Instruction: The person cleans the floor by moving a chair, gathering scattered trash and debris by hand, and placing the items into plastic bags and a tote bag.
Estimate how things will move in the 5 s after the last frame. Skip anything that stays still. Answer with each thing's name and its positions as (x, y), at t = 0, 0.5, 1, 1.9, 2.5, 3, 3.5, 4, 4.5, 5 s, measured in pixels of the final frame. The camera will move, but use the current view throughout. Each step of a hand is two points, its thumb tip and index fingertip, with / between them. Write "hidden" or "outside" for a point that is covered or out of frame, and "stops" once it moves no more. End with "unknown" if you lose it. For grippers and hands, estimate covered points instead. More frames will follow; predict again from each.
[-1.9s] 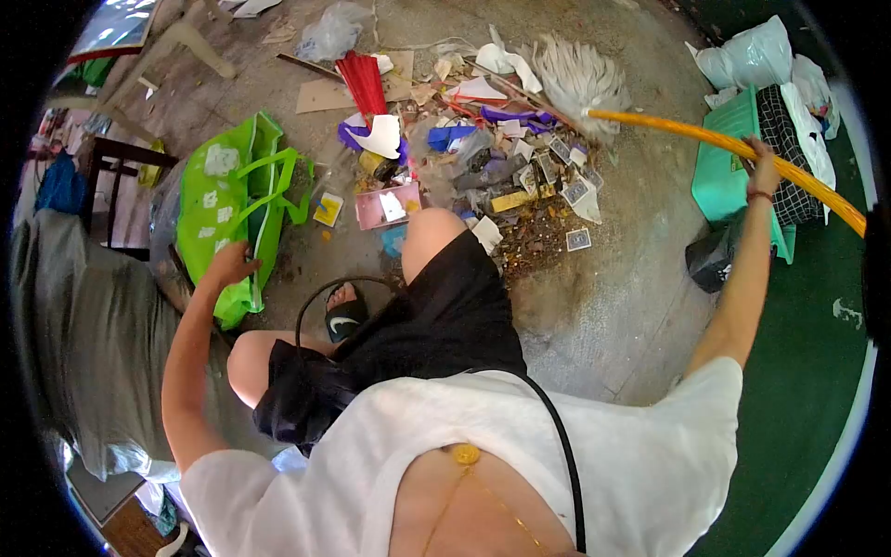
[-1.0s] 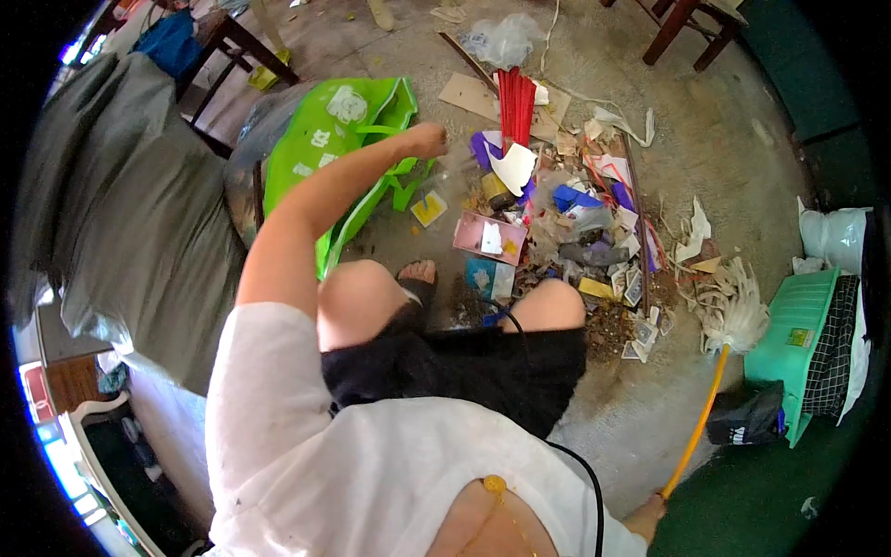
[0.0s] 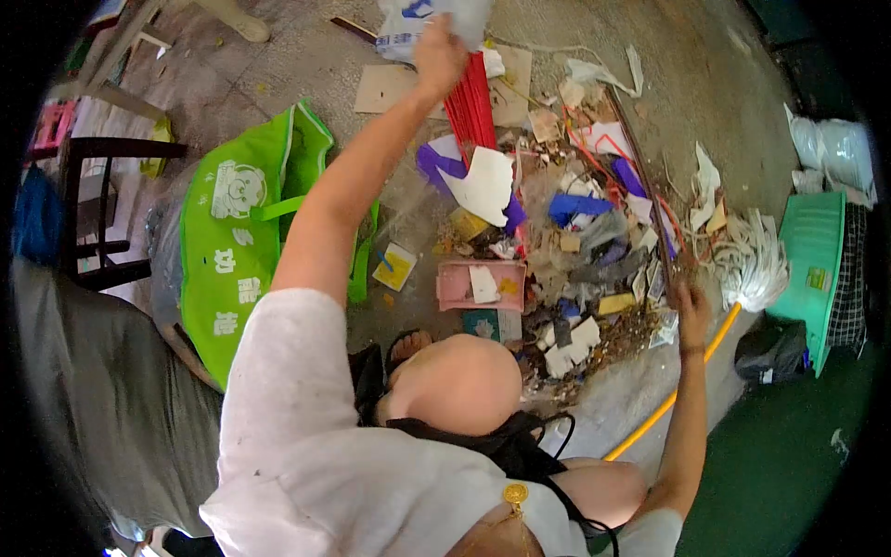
green tote bag: (258, 237) (258, 237) (266, 273) (288, 263) (439, 185) (479, 161) (479, 161) (473, 179) (449, 222) (449, 222)
translucent plastic bag with blue print: (432, 25) (600, 224) (646, 277) (649, 273) (728, 285) (687, 309) (676, 303) (658, 280) (689, 283) (650, 305)
long thin brown strip: (647, 188) (647, 188) (647, 188) (647, 188) (647, 188) (647, 188) (647, 188) (647, 188) outside outside
left hand: (454, 42)/(452, 24) (537, 288)/(552, 260) (293, 244)/(258, 208) (224, 111)/(217, 102) (599, 74)/(640, 53) (562, 266)/(556, 240) (560, 268)/(556, 235) (540, 294)/(559, 276) (745, 283)/(720, 290) (209, 330)/(190, 314)
right hand: (683, 289)/(677, 290) (659, 242)/(668, 237) (639, 266)/(655, 241) (634, 271)/(650, 259) (737, 289)/(738, 289) (681, 287)/(683, 290) (677, 289)/(675, 295) (648, 277)/(654, 277) (645, 333)/(657, 315) (669, 306)/(670, 292)

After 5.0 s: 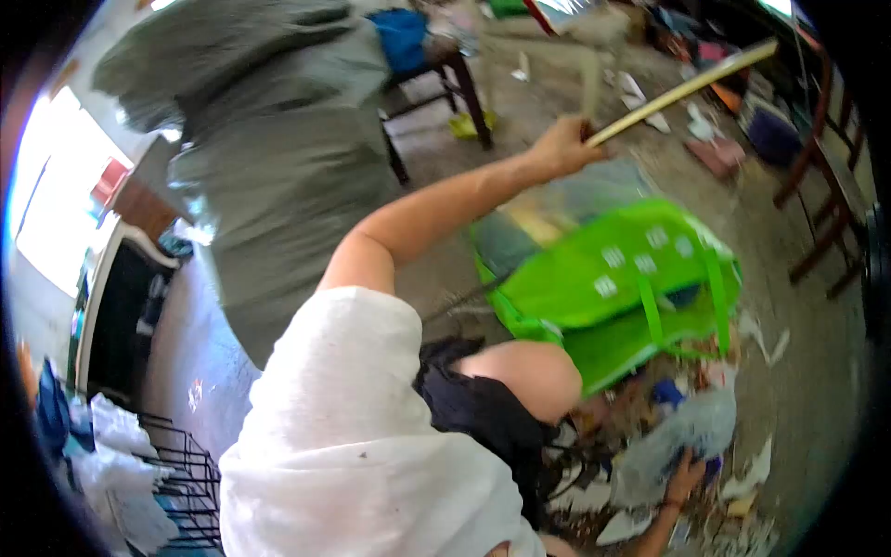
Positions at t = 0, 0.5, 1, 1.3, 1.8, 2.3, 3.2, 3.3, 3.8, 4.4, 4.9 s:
green tote bag: (620, 290) (620, 290) (620, 290) (620, 290) (620, 290) (632, 273) (646, 238) stops
translucent plastic bag with blue print: (675, 446) (677, 440) (696, 425) (690, 424) (723, 434) (673, 494) (678, 453) (674, 454) (666, 456) (657, 459) (652, 453)
long thin brown strip: (675, 95) outside hidden (97, 74) hidden hidden hidden hidden hidden hidden hidden
left hand: (611, 151)/(591, 148) outside outside outside (631, 287)/(652, 265) (595, 340)/(633, 333) (695, 447)/(712, 440) (689, 448)/(705, 440) (638, 437)/(641, 425) (628, 442)/(628, 434) (653, 407)/(657, 399)
right hand: (690, 445)/(693, 448) (695, 431)/(701, 433) (705, 421)/(716, 423) (704, 409)/(715, 408) (733, 425)/(733, 440) (684, 479)/(680, 495) (650, 468)/(659, 462) (672, 466)/(683, 460) (713, 479)/(717, 472) (663, 447)/(666, 447) (657, 483)/(666, 485)

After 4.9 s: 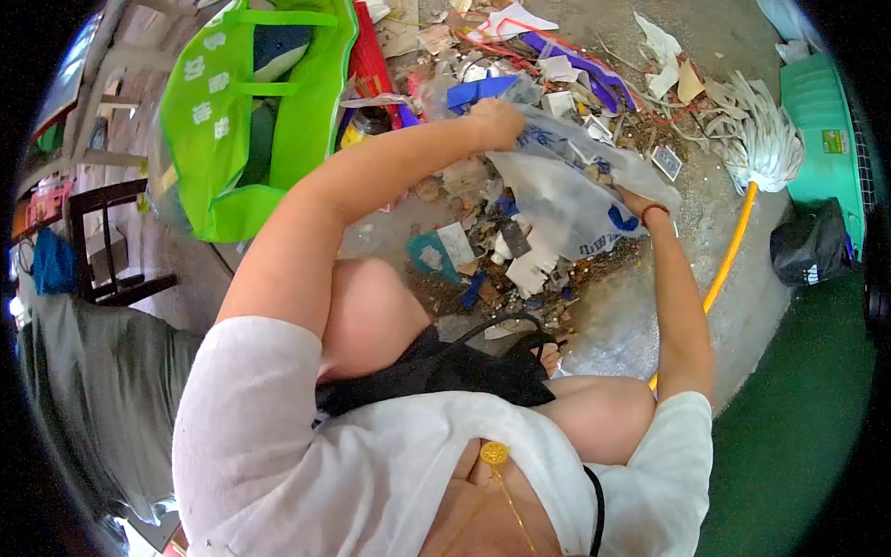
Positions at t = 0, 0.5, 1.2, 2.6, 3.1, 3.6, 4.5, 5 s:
green tote bag: (253, 111) (253, 111) (236, 118) (191, 183) (191, 183) (193, 166) (201, 145) (248, 144)
translucent plastic bag with blue print: (574, 174) (581, 145) (498, 109) (442, 133) (448, 164) (473, 154) (254, 180) (502, 89)
bundle of red incense sticks: (370, 58) (370, 58) (370, 58) (320, 126) (331, 133) (351, 122) hidden hidden
purple fabric piece: (405, 117) (405, 117) (405, 117) (418, 191) (413, 208) (424, 201) (232, 208) (213, 202)
curved white sheet: hidden hidden (315, 112) (373, 186) (299, 153) (369, 110) stops
left hand: (510, 148)/(504, 136) (530, 120)/(524, 80) (310, 115)/(290, 95) (351, 171)/(348, 163) (288, 185)/(278, 169) (168, 216)/(149, 209) (128, 225)/(129, 227) (149, 165)/(122, 161)
right hand: (617, 185)/(629, 172) (614, 147)/(624, 146) (433, 95)/(436, 57) (384, 162)/(380, 146) (391, 188)/(380, 157) (410, 177)/(401, 154) (179, 159)/(175, 145) (449, 39)/(459, 32)

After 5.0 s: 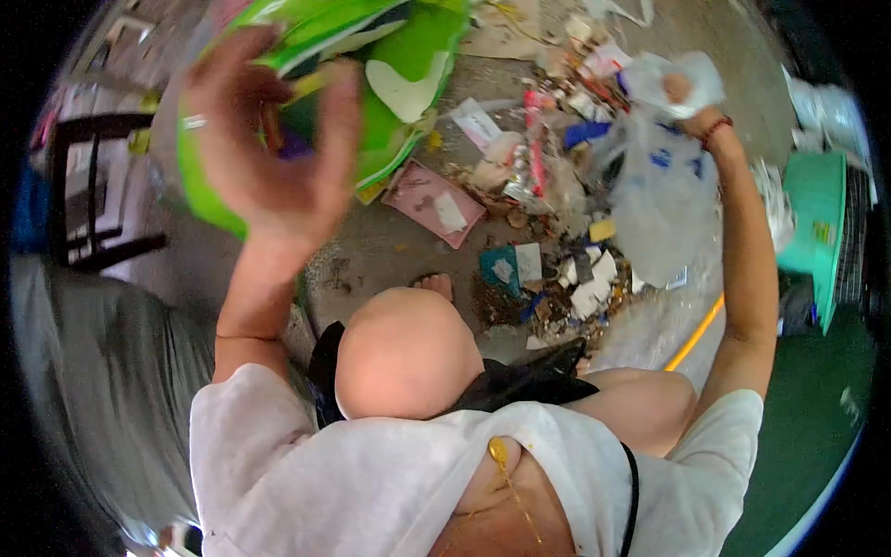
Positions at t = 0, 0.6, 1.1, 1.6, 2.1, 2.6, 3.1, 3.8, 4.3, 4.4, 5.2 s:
green tote bag: (334, 97) (334, 97) (334, 97) (334, 97) (334, 97) (334, 97) (334, 97) (281, 107) (248, 93) (298, 80) (222, 70)
translucent plastic bag with blue print: (665, 167) (688, 287) (697, 217) (687, 221) (653, 205) (667, 171) (571, 94) (452, 103) (303, 76) (304, 83) hidden
clump of plastic wrappers, cards and debris: (585, 174) (585, 174) (585, 174) (585, 174) (587, 187) (591, 185) (457, 115) (328, 80) (227, 134) (231, 127) (278, 47)
flat yellow strip: (601, 230) (601, 230) (601, 230) (601, 230) (578, 243) (604, 255) (559, 236) (494, 213) stops
left hand: (353, 75)/(307, 33) (591, 203)/(590, 154) (702, 231)/(708, 213) (571, 136)/(520, 107) (612, 161)/(577, 141) (604, 156)/(600, 156) (450, 55)/(461, 68) (222, 61)/(230, 26) (112, 52)/(101, 51) (173, 155)/(154, 136) (263, 168)/(263, 158)
right hand: (640, 104)/(643, 98) (674, 222)/(675, 223) (681, 191)/(681, 188) (673, 190)/(675, 195) (632, 174)/(622, 181) (638, 133)/(610, 136) (521, 45)/(495, 58) (390, 46)/(381, 61) (227, 55)/(247, 54) (220, 66)/(244, 57) unknown

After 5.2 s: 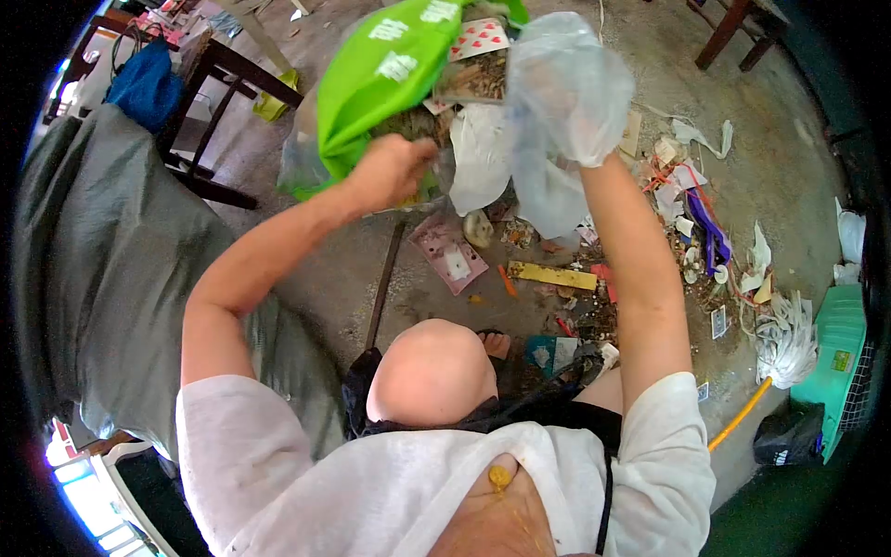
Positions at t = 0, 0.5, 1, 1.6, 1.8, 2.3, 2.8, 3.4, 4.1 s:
green tote bag: (411, 84) (404, 95) (413, 99) (424, 103) (431, 97) (503, 117) (518, 117) (533, 109) (529, 123)
translucent plastic bag with blue print: hidden hidden hidden (677, 33) (707, 40) (745, 162) (767, 177) (756, 159) (712, 197)
clump of plastic wrappers, cards and debris: (466, 91) (426, 82) (431, 101) (362, 59) (351, 50) (495, 118) stops
left hand: (423, 167)/(425, 161) (371, 139)/(370, 134) (366, 176)/(368, 168) (363, 115)/(372, 77) (454, 83)/(447, 55) (546, 151)/(550, 118) outside outside (486, 6)/outside

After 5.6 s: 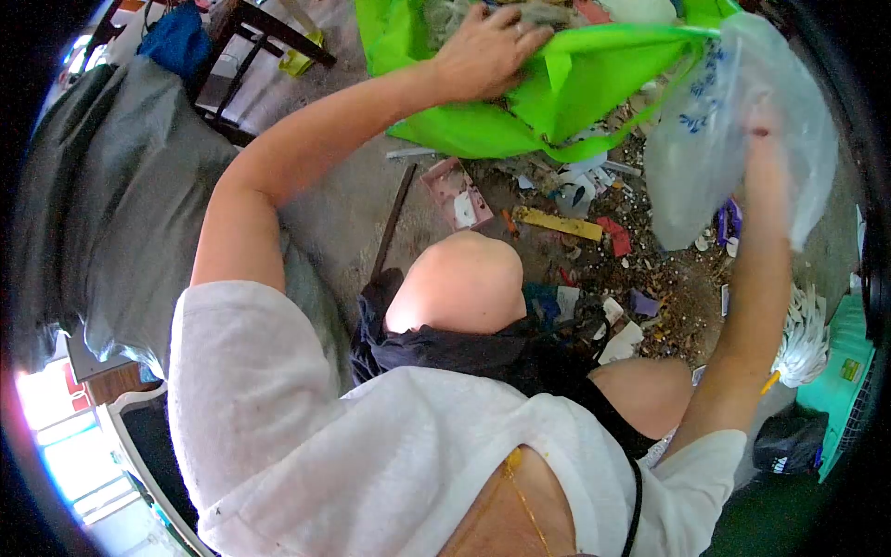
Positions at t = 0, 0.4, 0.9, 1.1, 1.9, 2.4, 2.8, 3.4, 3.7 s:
green tote bag: (536, 70) (544, 80) (531, 68) (531, 68) (519, 24) (694, 114) stops
translucent plastic bag with blue print: (738, 132) (760, 141) (730, 234) (732, 262) (769, 351) (714, 356) (741, 303) (703, 250) (738, 353)
pink tray: (457, 194) (457, 194) (457, 185) (510, 186) outside (673, 14) hidden hidden hidden
purple and white wrapper: (728, 220) (728, 220) (728, 220) (728, 220) (728, 220) (728, 220) (728, 220) (694, 185) (686, 181)
left hand: (527, 69)/(542, 40) (568, 33)/(580, 1) (456, 219)/(462, 208) (493, 221)/(506, 207) outside (648, 193)/(664, 180) (572, 198)/(566, 171) (570, 187)/(550, 164) (670, 227)/(681, 216)
right hand: (731, 83)/(733, 76) (756, 75)/(756, 68) (755, 174)/(756, 168) (756, 199)/(757, 192) (795, 345)/(796, 343) (737, 334)/(737, 333) (733, 271)/(733, 269) (708, 242)/(708, 238) (735, 336)/(737, 333)

